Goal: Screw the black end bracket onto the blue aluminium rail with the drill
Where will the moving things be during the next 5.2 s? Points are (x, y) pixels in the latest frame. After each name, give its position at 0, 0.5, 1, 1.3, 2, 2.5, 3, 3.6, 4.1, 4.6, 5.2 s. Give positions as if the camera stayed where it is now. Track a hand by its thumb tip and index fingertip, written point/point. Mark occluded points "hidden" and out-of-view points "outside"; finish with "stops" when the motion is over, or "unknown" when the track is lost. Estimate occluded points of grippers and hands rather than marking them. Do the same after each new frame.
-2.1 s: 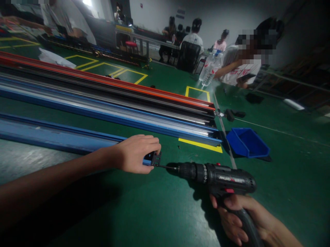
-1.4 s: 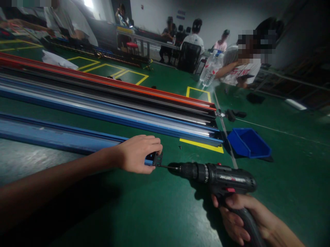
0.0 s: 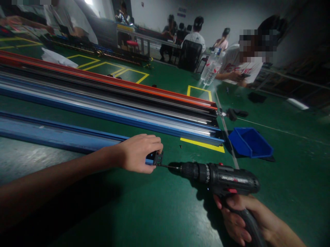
blue aluminium rail with black end bracket: (79, 139) (78, 138) (72, 139) (75, 139) (80, 139) stops
right hand: (228, 202)/(220, 207) (227, 200)/(217, 204) (227, 201)/(217, 205) (227, 200)/(216, 204) (228, 200)/(215, 202) (228, 200)/(219, 205) (228, 200)/(220, 205) (227, 199)/(220, 205) (227, 199)/(217, 205) (227, 199)/(220, 205) (227, 199)/(221, 206)

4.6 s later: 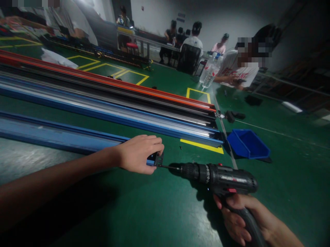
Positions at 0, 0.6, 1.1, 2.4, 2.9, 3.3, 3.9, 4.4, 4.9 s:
blue aluminium rail with black end bracket: (79, 139) (80, 140) (81, 140) (78, 139) (77, 138) (76, 138) (70, 139) (74, 139) (74, 139)

